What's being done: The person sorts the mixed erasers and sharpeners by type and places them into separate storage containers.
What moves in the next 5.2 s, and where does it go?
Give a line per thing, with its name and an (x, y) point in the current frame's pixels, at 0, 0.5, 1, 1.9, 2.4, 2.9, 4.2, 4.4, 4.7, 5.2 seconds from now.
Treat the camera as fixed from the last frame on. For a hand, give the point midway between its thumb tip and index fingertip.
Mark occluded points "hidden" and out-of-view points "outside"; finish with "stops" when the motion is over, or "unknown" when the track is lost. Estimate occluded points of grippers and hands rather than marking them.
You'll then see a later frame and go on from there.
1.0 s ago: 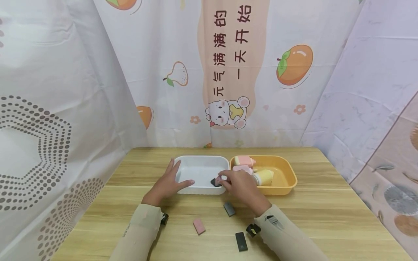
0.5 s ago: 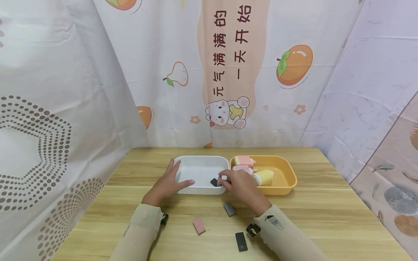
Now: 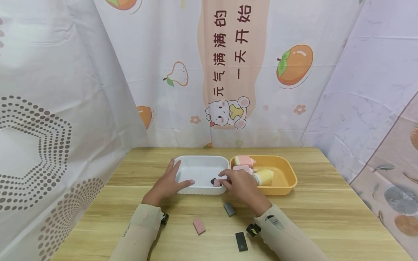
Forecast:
gray eraser: (229, 209) (229, 209) (229, 209) (229, 209) (229, 209) (229, 209) (225, 191) (223, 186) (221, 181) (222, 178)
right hand: (217, 182) (219, 182) (225, 195) (229, 209) (230, 213) (229, 213) (224, 194) (223, 189) (221, 185) (221, 181)

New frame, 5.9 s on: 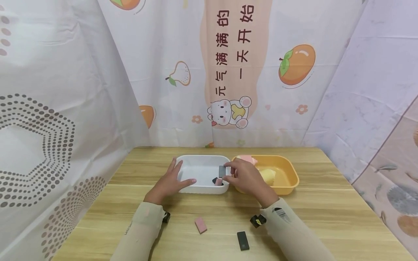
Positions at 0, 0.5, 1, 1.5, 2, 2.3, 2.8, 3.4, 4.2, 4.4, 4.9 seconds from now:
gray eraser: (222, 172) (222, 173) (223, 173) (223, 173) (225, 173) hidden hidden hidden (224, 182) stops
right hand: (221, 175) (222, 175) (221, 175) (221, 175) (221, 176) (222, 178) (222, 178) (213, 187) (200, 213) (199, 219) (200, 227)

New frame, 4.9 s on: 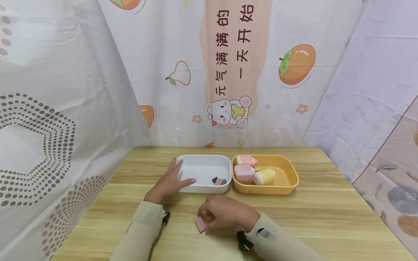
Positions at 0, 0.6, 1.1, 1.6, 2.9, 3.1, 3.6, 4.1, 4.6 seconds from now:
pink eraser: (201, 225) (200, 225) (201, 225) (201, 224) (206, 197) (208, 193) (210, 187) (213, 181) (216, 174)
right hand: (200, 226) (200, 228) (200, 227) (200, 227) (206, 200) (206, 196) (210, 190) (213, 183) (216, 176)

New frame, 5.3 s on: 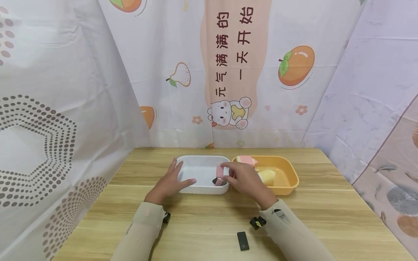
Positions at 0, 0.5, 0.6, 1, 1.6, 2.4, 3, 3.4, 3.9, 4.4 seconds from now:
pink eraser: (219, 172) (220, 172) (220, 172) (220, 172) (221, 174) (222, 174) (224, 177) (225, 179) stops
right hand: (220, 173) (221, 173) (221, 174) (221, 174) (221, 174) (221, 177) (221, 176) (222, 179) (228, 194) (237, 210)

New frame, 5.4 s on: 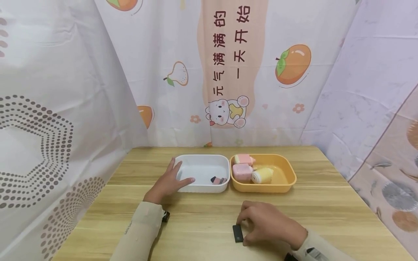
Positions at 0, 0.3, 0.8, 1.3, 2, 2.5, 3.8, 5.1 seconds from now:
black eraser: (238, 233) (236, 229) (232, 221) (230, 212) (228, 195) (225, 184) (218, 170) (215, 170)
right hand: (240, 239) (238, 235) (235, 226) (232, 216) (228, 198) (225, 188) (217, 173) (213, 172)

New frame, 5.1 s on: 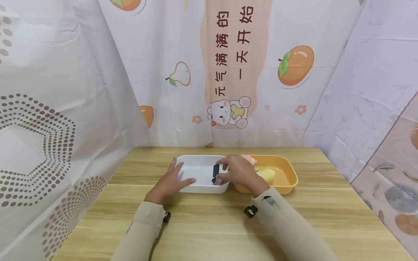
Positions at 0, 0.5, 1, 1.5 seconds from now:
black eraser: (216, 170) (217, 171) (210, 183) (210, 183)
right hand: (214, 173) (214, 174) (216, 175) (226, 172)

